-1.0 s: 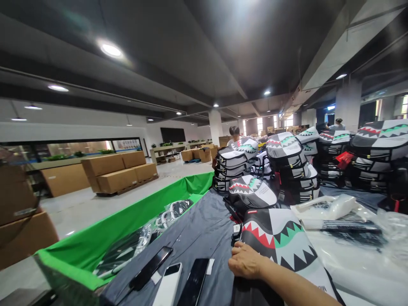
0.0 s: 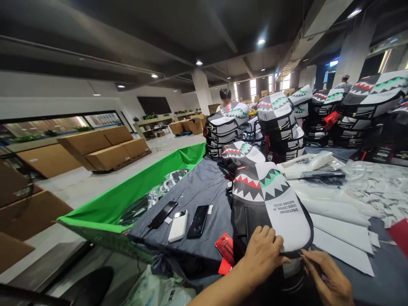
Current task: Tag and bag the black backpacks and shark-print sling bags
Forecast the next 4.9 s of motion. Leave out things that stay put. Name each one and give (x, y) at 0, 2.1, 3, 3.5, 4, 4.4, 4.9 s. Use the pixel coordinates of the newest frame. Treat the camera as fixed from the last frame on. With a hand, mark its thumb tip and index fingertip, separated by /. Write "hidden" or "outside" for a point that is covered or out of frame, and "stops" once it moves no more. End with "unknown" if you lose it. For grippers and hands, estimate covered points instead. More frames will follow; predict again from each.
white tissue paper sheet: (341, 250) (341, 250) (332, 240) (336, 241) (327, 285) (341, 275) (299, 274)
left hand: (293, 266)/(278, 249) (289, 274)/(282, 276) (270, 270)/(267, 277) outside/(319, 304) (318, 264)/(322, 273) outside outside

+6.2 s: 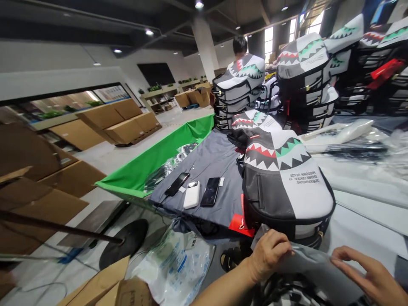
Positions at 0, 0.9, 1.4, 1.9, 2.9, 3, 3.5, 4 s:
black and white shark-print backpack: (287, 185) (292, 186) (290, 185) (290, 174) (289, 174) (291, 180) (283, 181) (287, 184)
white tissue paper sheet: (303, 257) (303, 243) (300, 250) (300, 220) (297, 212) (302, 217) (290, 231) (293, 236)
left hand: (292, 250)/(290, 249) (292, 249)/(295, 245) (291, 255)/(281, 250) (283, 220)/(272, 209) (271, 208)/(270, 214) (279, 219)/(276, 221) (275, 234)/(270, 234) (283, 234)/(273, 227)

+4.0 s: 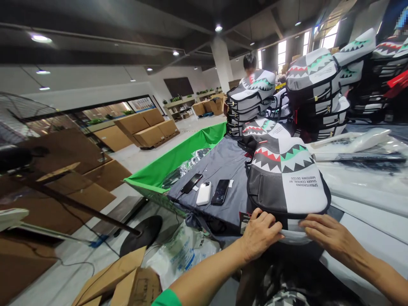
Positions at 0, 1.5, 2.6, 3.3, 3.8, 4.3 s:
white tissue paper sheet: (293, 235) (301, 243) (302, 238) (298, 228) (283, 238) (313, 240)
left hand: (284, 234)/(275, 227) (287, 246)/(277, 246) (302, 253)/(295, 256) (303, 251)/(297, 251) (263, 230)/(266, 229) (319, 219)/(318, 247)
right hand: (311, 230)/(306, 234) (328, 250)/(331, 253) (319, 230)/(313, 237) (310, 241)/(302, 232) (299, 237)/(291, 234) (317, 235)/(309, 231)

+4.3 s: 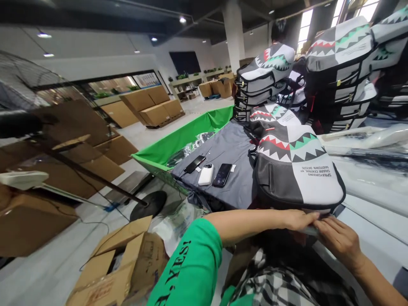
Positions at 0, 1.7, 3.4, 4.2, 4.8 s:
black and white shark-print backpack: (298, 173) (285, 172) (283, 175) (287, 178) (287, 179)
white tissue paper sheet: (310, 230) (311, 222) stops
left hand: (320, 212)/(314, 237) (306, 229)/(305, 234) (304, 228)/(304, 231) (308, 233)/(305, 234) (301, 232)/(306, 235)
right hand: (315, 227)/(308, 222) (330, 209)/(322, 219) outside (311, 236)/(303, 242) (303, 231)/(299, 231)

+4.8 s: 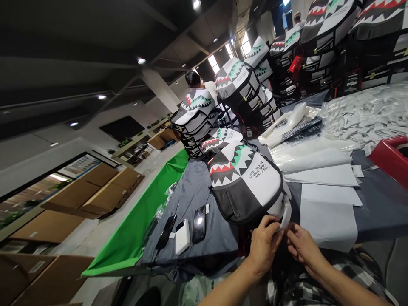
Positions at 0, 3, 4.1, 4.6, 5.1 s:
black and white shark-print backpack: (249, 189) (224, 196) stops
white tissue paper sheet: (286, 216) (240, 239) stops
white tissue paper sheet: (328, 223) (328, 223) (321, 214) (327, 212) (336, 267)
left hand: (280, 231)/(285, 231) (236, 268)/(227, 253) (331, 265)/(327, 240) (340, 257)/(321, 229) (320, 259)/(320, 244)
right hand: (280, 229)/(282, 229) (308, 231)/(311, 236) (315, 218)/(324, 224) unknown

